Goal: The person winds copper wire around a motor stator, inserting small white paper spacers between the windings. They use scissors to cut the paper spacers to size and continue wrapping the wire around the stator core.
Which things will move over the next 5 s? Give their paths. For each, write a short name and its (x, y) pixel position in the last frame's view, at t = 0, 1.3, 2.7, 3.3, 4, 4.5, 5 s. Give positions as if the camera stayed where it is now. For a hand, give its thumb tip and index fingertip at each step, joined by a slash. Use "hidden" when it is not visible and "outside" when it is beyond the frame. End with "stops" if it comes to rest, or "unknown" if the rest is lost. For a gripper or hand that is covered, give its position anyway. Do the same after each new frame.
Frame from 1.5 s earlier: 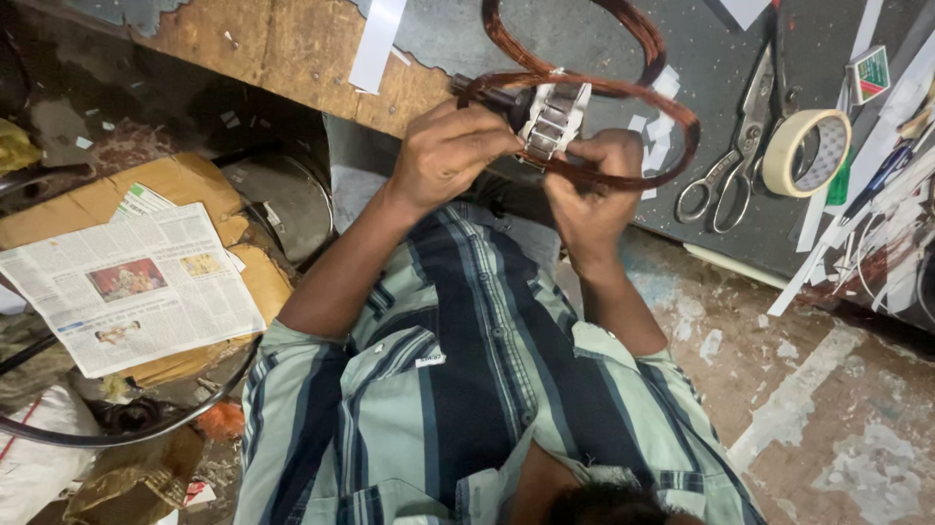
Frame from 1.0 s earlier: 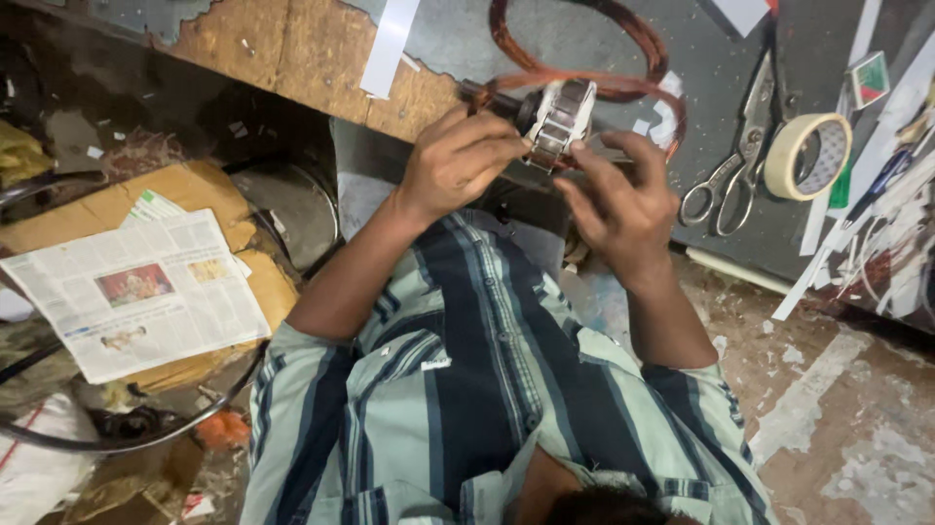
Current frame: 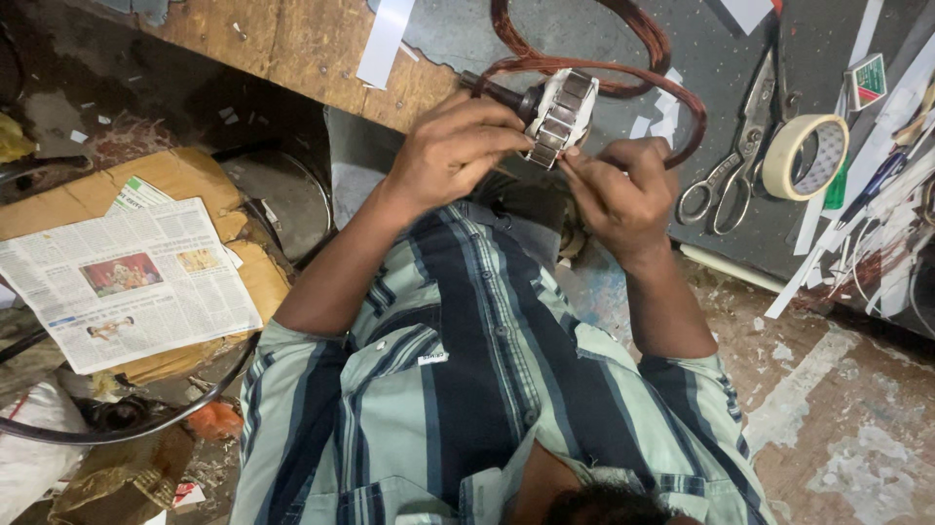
motor stator with shaft: (560, 117) (596, 142) (582, 121) (584, 123) (538, 131) (517, 143) (511, 146)
copper wire coil: (587, 117) (629, 142) (595, 134) (594, 143) hidden hidden (650, 166)
left hand: (514, 152)/(523, 139) (559, 98)/(612, 61) (541, 97)/(548, 65) (532, 149)/(558, 73) (647, 190)/(687, 123) (626, 172)/(670, 124) (634, 172)/(666, 117)
right hand: (562, 160)/(578, 157) (646, 135)/(638, 80) (605, 123)/(599, 105) (592, 172)/(594, 116) (624, 189)/(636, 156) (662, 172)/(651, 171) (721, 179)/(704, 177)

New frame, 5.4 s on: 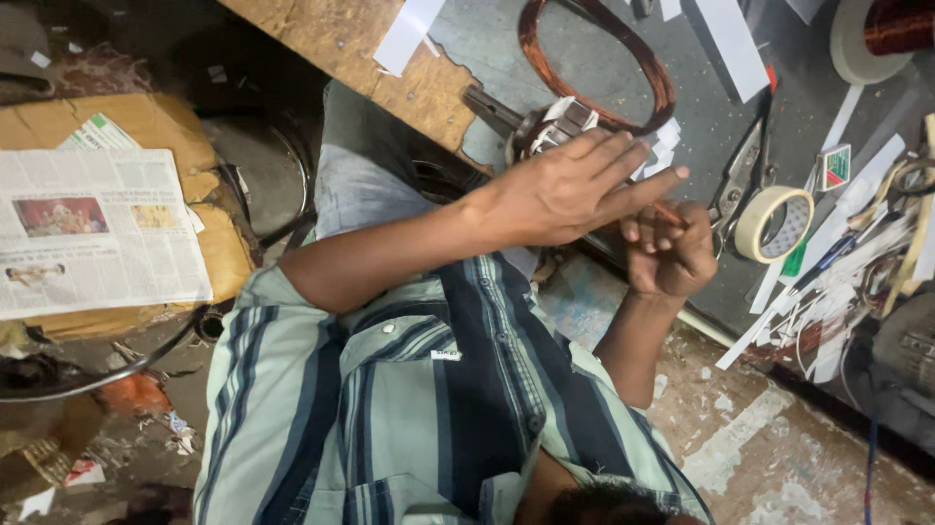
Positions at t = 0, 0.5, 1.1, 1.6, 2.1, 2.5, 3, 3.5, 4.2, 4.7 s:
motor stator with shaft: (561, 131) (574, 131) (571, 130) (587, 126) (610, 119) (610, 119) (610, 119) (666, 130) (657, 135) (691, 130)
copper wire coil: (636, 197) (611, 185) (615, 185) (619, 186) (628, 216) (588, 216) (585, 223) (579, 208) (571, 197) (625, 181)
left hand: (625, 201)/(678, 163) (530, 79)/(582, 69) (545, 71)/(594, 61) (579, 112)/(653, 76) (619, 225)/(655, 182) (595, 224)/(620, 207) (544, 242)/(555, 238) (538, 164)/(563, 169) (544, 163)/(563, 154) (555, 139)/(607, 95)
right hand: (699, 231)/(680, 236) (685, 218)/(665, 223) (685, 222)/(666, 225) (682, 222)/(664, 221) (667, 256)/(647, 249) (558, 236)/(532, 224) (578, 211)/(578, 175) (575, 188)/(590, 182) (577, 188)/(590, 188) (620, 194)/(630, 172)

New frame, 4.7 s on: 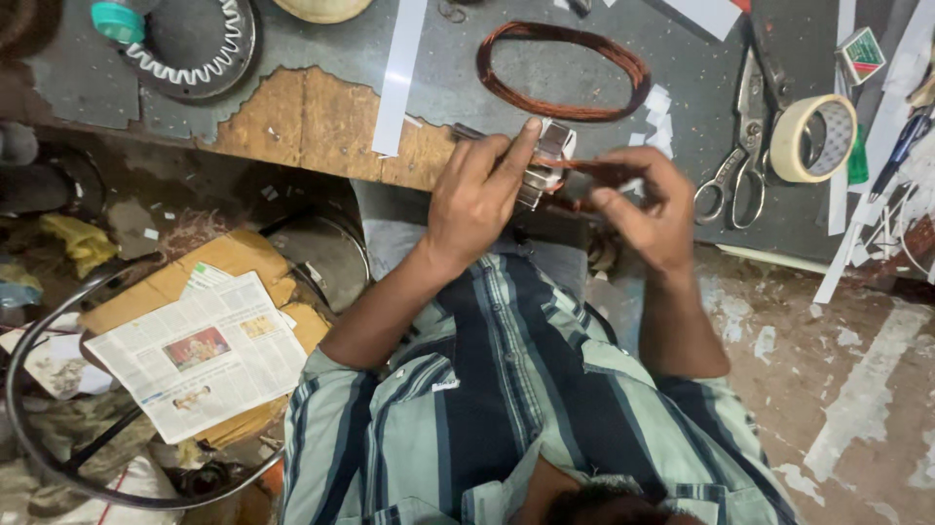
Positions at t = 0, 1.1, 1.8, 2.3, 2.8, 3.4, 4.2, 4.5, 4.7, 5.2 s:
motor stator with shaft: (542, 160) (549, 162) (552, 163) (545, 165) (560, 170) (557, 168) (539, 160) (524, 159) stops
copper wire coil: (581, 187) (577, 179) (563, 174) (553, 179) (547, 213) (552, 192) stops
small white paper spacer: hidden hidden hidden hidden hidden (636, 227) (620, 177) (569, 163) (546, 156) (536, 162)
left hand: (518, 167)/(535, 118) (524, 160)/(556, 127) (522, 156)/(528, 142) (518, 145)/(520, 137) (544, 194)/(570, 140) (543, 181)/(574, 135) (556, 172)/(576, 116) (497, 152)/(506, 115) (503, 157)/(507, 138) (506, 162)/(507, 151)
right hand: (597, 193)/(602, 167) (584, 185)/(580, 159) (568, 166)/(570, 153) (568, 172)/(560, 155) (563, 206)/(557, 183) (648, 231)/(650, 217) (623, 177)/(627, 164) (577, 173)/(586, 160) (552, 170)/(559, 154) (548, 172)/(553, 163)

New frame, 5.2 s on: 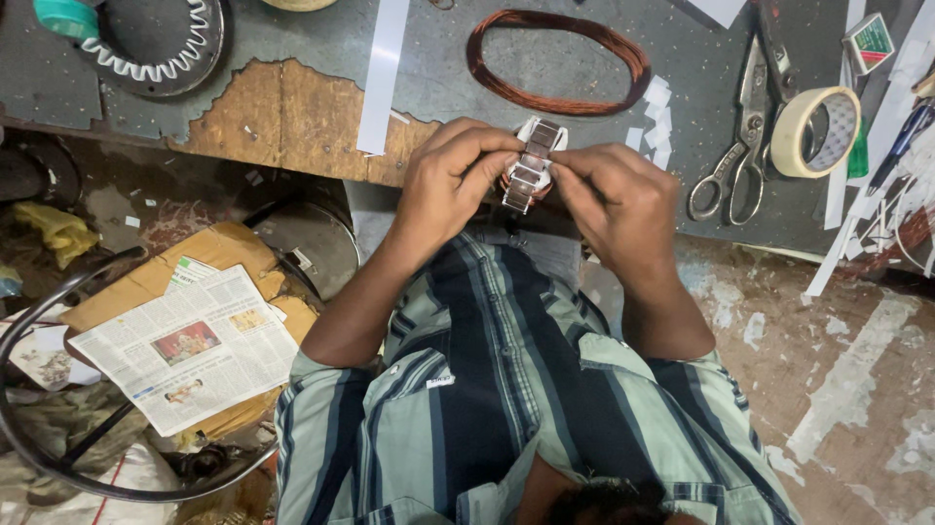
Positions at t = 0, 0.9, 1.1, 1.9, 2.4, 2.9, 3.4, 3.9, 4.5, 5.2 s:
motor stator with shaft: (532, 163) (535, 162) (534, 158) (519, 183) (502, 175) (538, 189) (623, 174) (537, 173) (537, 173) (516, 146)
copper wire coil: (545, 184) (545, 184) (545, 184) (529, 203) (514, 220) (747, 240) (747, 240) (747, 240) (747, 240) (525, 170)
small white paper spacer: hidden hidden hidden hidden hidden hidden (680, 202) (582, 223) (558, 240) (535, 170)
left hand: (511, 156)/(511, 144) (500, 163)/(519, 142) (506, 159)/(519, 138) (501, 172)/(510, 154) (441, 174)/(449, 160) (461, 183)/(490, 159) (600, 180)/(622, 124) (500, 255)/(508, 241) (545, 250)/(555, 220) (516, 185)/(483, 131)
right hand: (557, 168)/(563, 157) (566, 169)/(568, 152) (562, 163)/(565, 149) (556, 163)/(566, 155) (513, 197)/(496, 174) outside (704, 224)/(713, 203) (572, 246)/(586, 231) (562, 252)/(572, 226) (555, 179)/(558, 166)

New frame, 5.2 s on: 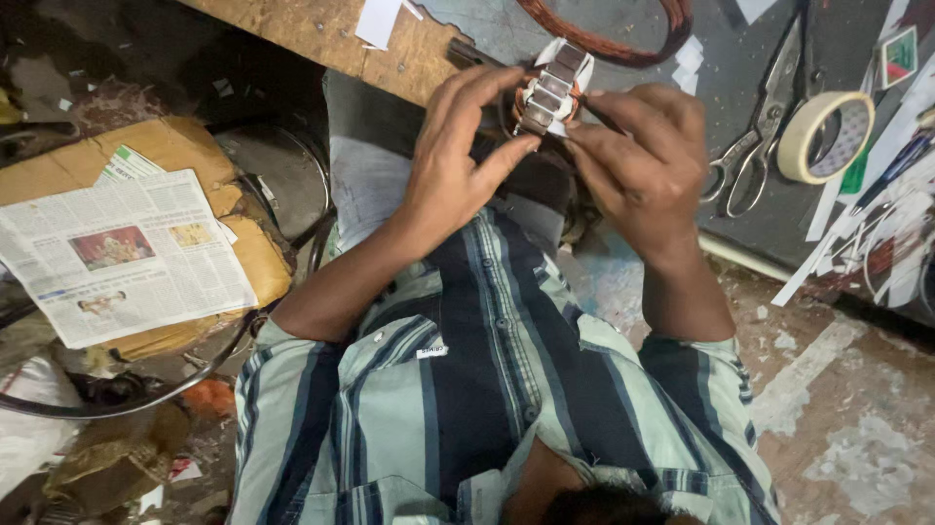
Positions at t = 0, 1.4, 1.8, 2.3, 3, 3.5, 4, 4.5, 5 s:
motor stator with shaft: (552, 90) (555, 95) (543, 101) (545, 106) (547, 112) (560, 113) (555, 113) (545, 101) (540, 102)
copper wire coil: (576, 111) hidden hidden (608, 127) (605, 161) (607, 162) (602, 164) (600, 157) (597, 152)
left hand: (530, 143)/(509, 71) (539, 148)/(537, 72) (583, 145)/(610, 62) (566, 120)/(609, 38) (561, 135)/(592, 79) (599, 138)/(630, 101) (597, 134)/(625, 99) (591, 133)/(617, 99) (592, 125)/(614, 89)
right hand: (575, 144)/(584, 128) (556, 134)/(589, 108) (613, 144)/(615, 120) (635, 136)/(633, 122) (591, 176)/(613, 160) (613, 157)/(602, 151) (596, 163)/(593, 153) (631, 151)/(639, 139) (610, 149)/(621, 145)

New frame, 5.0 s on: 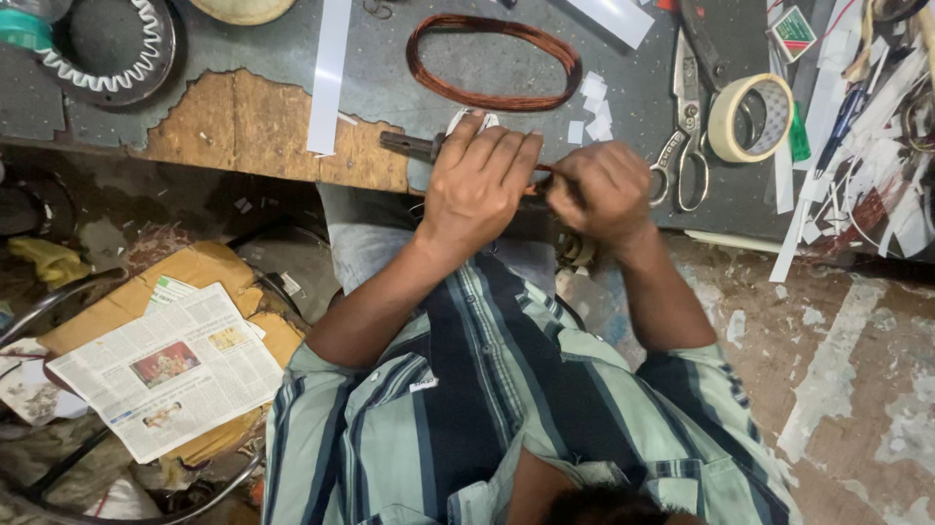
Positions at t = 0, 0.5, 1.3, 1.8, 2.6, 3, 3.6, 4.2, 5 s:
motor stator with shaft: (476, 152) (472, 151) (467, 147) (481, 148) (501, 150) (502, 155) (501, 163) (490, 174) (486, 169)
copper wire coil: (541, 179) (534, 180) (555, 198) (519, 208) (502, 211) (497, 215) (489, 208) (486, 190) (476, 199)
left hand: (525, 159)/(532, 126) (521, 166)/(529, 129) (542, 177)/(545, 143) (508, 224)/(512, 214) (467, 213)/(483, 188) (463, 211)/(480, 195) (453, 193)/(461, 182) (452, 194)/(429, 131) (523, 260)/(529, 234)
right hand: (559, 172)/(565, 167) (577, 171)/(581, 164) (534, 223)/(551, 175) (514, 199)/(504, 181) (518, 201)/(518, 189) (516, 212)/(515, 195) (507, 211)/(512, 196) (517, 205)/(531, 192) (532, 253)/(533, 243)

